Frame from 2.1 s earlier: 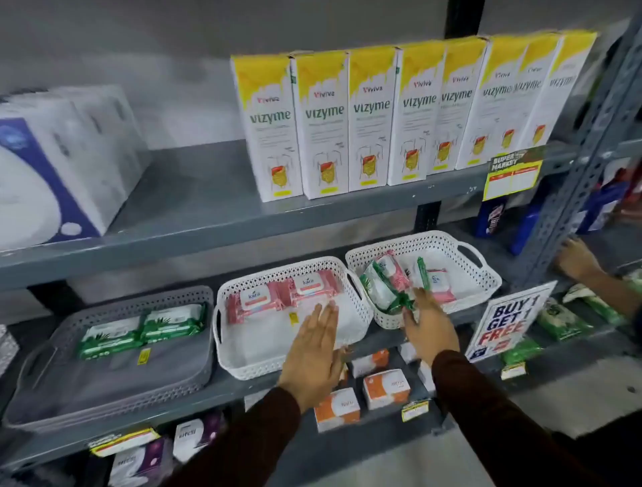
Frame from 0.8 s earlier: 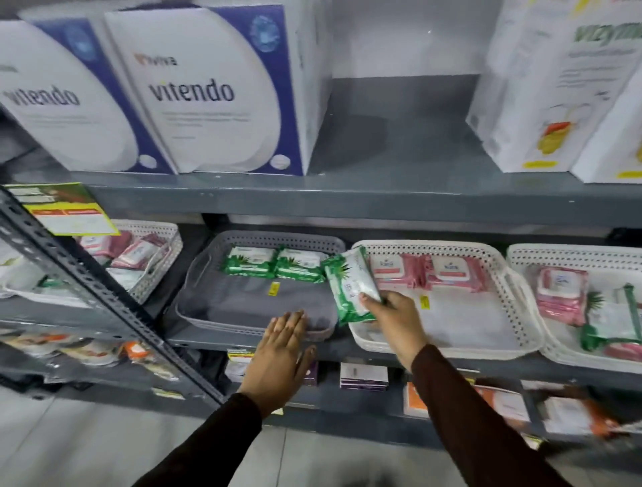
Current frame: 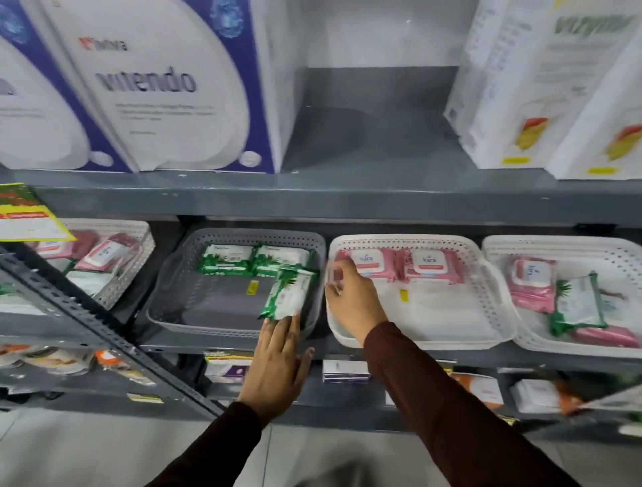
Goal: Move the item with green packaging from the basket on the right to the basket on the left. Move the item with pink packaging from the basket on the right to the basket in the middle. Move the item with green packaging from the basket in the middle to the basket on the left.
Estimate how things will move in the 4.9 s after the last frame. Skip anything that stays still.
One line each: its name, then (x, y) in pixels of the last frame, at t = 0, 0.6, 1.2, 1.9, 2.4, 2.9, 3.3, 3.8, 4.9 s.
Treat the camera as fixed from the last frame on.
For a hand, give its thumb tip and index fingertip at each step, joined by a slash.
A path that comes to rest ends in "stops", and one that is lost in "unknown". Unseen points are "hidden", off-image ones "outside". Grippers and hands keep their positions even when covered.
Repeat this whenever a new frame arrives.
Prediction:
pink Kara wipes pack: (533, 283) (533, 283) (525, 280) (544, 239) (452, 284) (457, 289) stops
green wet wipes pack: (579, 304) (579, 304) (579, 304) (579, 304) (579, 304) (576, 305) (591, 286) (391, 273) (236, 280)
left hand: (309, 348)/(295, 314) (482, 364)/(465, 327) (476, 372)/(466, 327) (474, 387)/(460, 335) (474, 384)/(462, 328) (485, 362)/(464, 326) (482, 364)/(466, 328) (327, 346)/(315, 318) (315, 335)/(310, 309)
right hand: (330, 286)/(331, 271) (530, 288)/(557, 282) (539, 284)/(552, 272) (541, 252)/(571, 240) (471, 298)/(458, 271) (584, 307)/(611, 299) (594, 298)/(598, 296) (402, 288)/(411, 267) (350, 278)/(345, 257)

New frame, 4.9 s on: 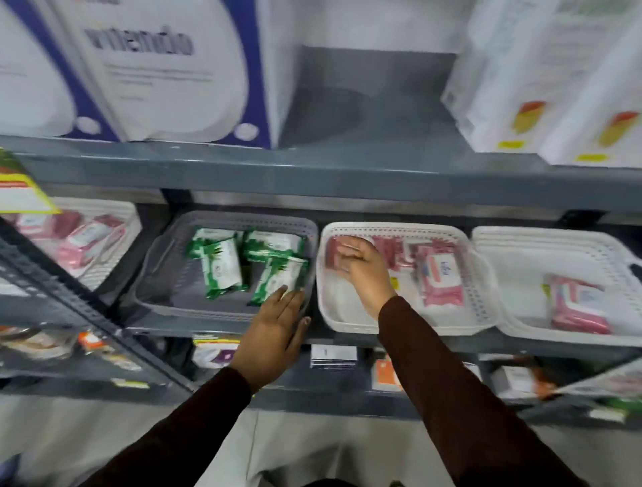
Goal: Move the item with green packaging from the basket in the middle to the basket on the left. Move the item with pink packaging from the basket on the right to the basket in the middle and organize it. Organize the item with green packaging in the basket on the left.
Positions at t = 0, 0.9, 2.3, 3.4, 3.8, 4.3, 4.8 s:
green wet wipes pack: (223, 266) (223, 266) (223, 266) (223, 266) (233, 268) (217, 289) (219, 273)
pink Kara wipes pack: (579, 304) (590, 303) (381, 290) (367, 285) stops
left hand: (307, 318)/(302, 293) (432, 339)/(418, 322) (378, 293)/(382, 267) (322, 272)/(331, 261) (204, 273)/(246, 258) (201, 298)/(219, 273) (209, 281)/(216, 260)
right hand: (343, 263)/(339, 243) (574, 299)/(622, 292) (441, 286)/(450, 274) (395, 279)/(385, 268) (261, 275)/(279, 276) (271, 306)/(265, 280) (284, 287)/(256, 259)

